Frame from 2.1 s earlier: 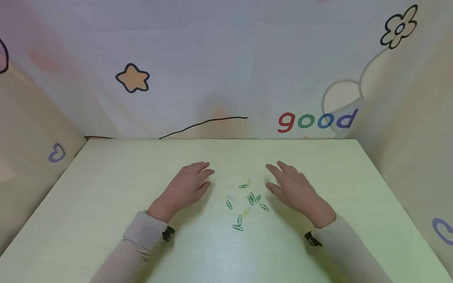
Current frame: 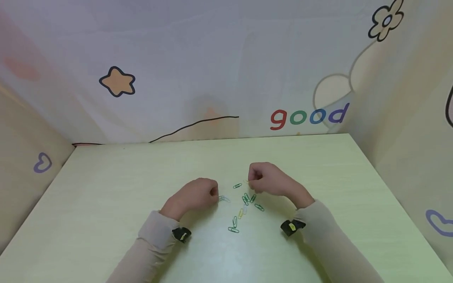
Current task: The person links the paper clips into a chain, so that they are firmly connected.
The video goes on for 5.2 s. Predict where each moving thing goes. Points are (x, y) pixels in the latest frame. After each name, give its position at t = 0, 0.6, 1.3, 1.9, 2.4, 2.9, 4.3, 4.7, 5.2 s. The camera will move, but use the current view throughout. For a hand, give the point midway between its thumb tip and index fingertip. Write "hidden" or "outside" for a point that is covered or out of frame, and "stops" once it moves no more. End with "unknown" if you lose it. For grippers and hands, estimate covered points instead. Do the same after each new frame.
green paper clip: (221, 198) (227, 160) (228, 157) (231, 159) (236, 165) (236, 169) (234, 172) (239, 163) (232, 169)
yellow paper clip: (248, 186) (234, 169) (233, 162) (236, 162) (241, 159) (243, 162) (231, 178) stops
left hand: (217, 193) (227, 165) (228, 162) (231, 164) (236, 169) (234, 170) (234, 166) (237, 171) (231, 177)
right hand: (251, 181) (241, 167) (241, 162) (244, 162) (248, 158) (248, 158) (238, 178) (241, 168) (236, 170)

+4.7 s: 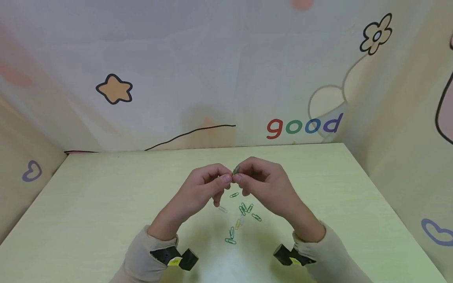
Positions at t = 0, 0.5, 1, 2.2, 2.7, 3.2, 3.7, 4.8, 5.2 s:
green paper clip: (236, 171) (228, 177) (236, 182) (214, 171) (203, 188) (201, 191) (206, 191) (221, 190) (222, 191)
green paper clip: (234, 195) (234, 195) (234, 195) (234, 195) (234, 195) (235, 197) (231, 184) (229, 190) (230, 189)
left hand: (233, 179) (227, 185) (232, 189) (209, 176) (198, 189) (197, 192) (203, 191) (216, 193) (218, 195)
right hand: (237, 176) (232, 177) (240, 178) (240, 182) (237, 189) (240, 194) (233, 180) (233, 184) (234, 185)

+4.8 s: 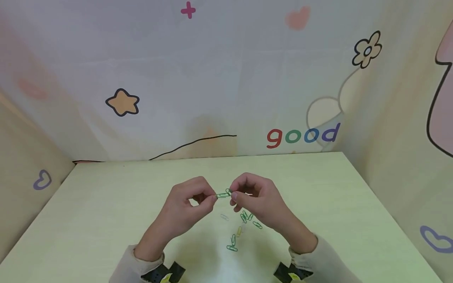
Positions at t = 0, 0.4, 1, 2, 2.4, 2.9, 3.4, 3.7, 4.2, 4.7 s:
yellow paper clip: hidden hidden hidden (230, 207) (214, 212) hidden hidden hidden hidden hidden
green paper clip: (229, 193) (229, 192) (229, 194) (228, 192) (229, 194) (222, 197) (214, 189) (216, 191) (213, 190) (214, 188)
green paper clip: (258, 225) (258, 225) (258, 225) (258, 225) (258, 225) (258, 225) (258, 225) (257, 223) (255, 225) (248, 213)
left hand: (218, 198) (219, 200) (216, 193) (227, 198) (226, 198) (216, 200) (212, 194) stops
right hand: (233, 190) (234, 191) (234, 192) (237, 187) (238, 189) (247, 193) (261, 215) (262, 217) (260, 219) (252, 209)

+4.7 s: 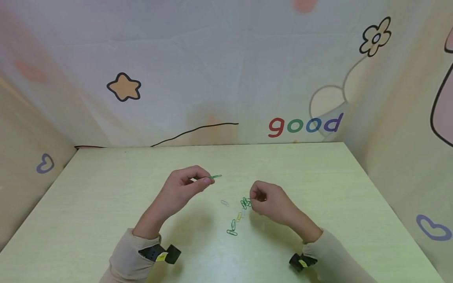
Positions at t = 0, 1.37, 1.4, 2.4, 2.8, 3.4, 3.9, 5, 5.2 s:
green paper clip: (216, 176) (230, 187) (230, 188) (234, 190) (234, 187) (235, 190) (236, 191) (229, 200) (231, 207)
green paper clip: (248, 200) (240, 185) (240, 185) (244, 187) (244, 192) (246, 189) (245, 190) (238, 196) (235, 202)
left hand: (215, 180) (224, 192) (224, 192) (228, 192) (229, 188) (229, 193) (230, 192) (229, 206) (234, 206)
right hand: (253, 197) (239, 181) (239, 180) (241, 180) (240, 182) (244, 180) (242, 182) (241, 184) (238, 187)

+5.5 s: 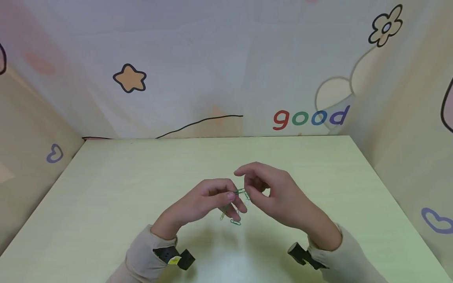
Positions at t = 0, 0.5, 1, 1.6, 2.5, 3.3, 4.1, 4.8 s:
green paper clip: (241, 191) (236, 185) (229, 179) (222, 170) (228, 177) (234, 188) (232, 186) (238, 194)
yellow paper clip: (243, 208) (243, 208) (243, 208) (242, 207) (236, 196) (240, 185) (240, 188) (247, 187)
left hand: (238, 196) (230, 189) (225, 183) (219, 177) (224, 183) (232, 190) (228, 187) (237, 197)
right hand: (244, 180) (248, 178) (245, 191) (242, 203) (242, 196) (247, 187) (247, 190) (255, 185)

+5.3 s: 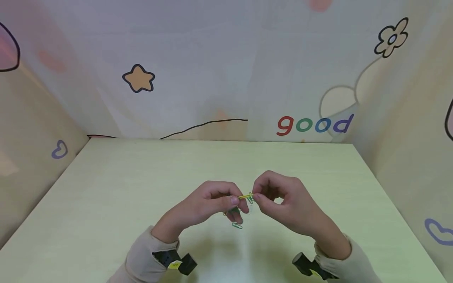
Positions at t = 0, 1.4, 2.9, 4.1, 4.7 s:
yellow paper clip: (246, 197) (221, 174) (237, 191) (239, 187) (238, 196)
white paper clip: hidden (250, 211) (250, 186) (245, 188) (245, 192)
left hand: (243, 200) (218, 182) (233, 196) (237, 188) (240, 195)
right hand: (255, 194) (251, 209) (251, 187) stops

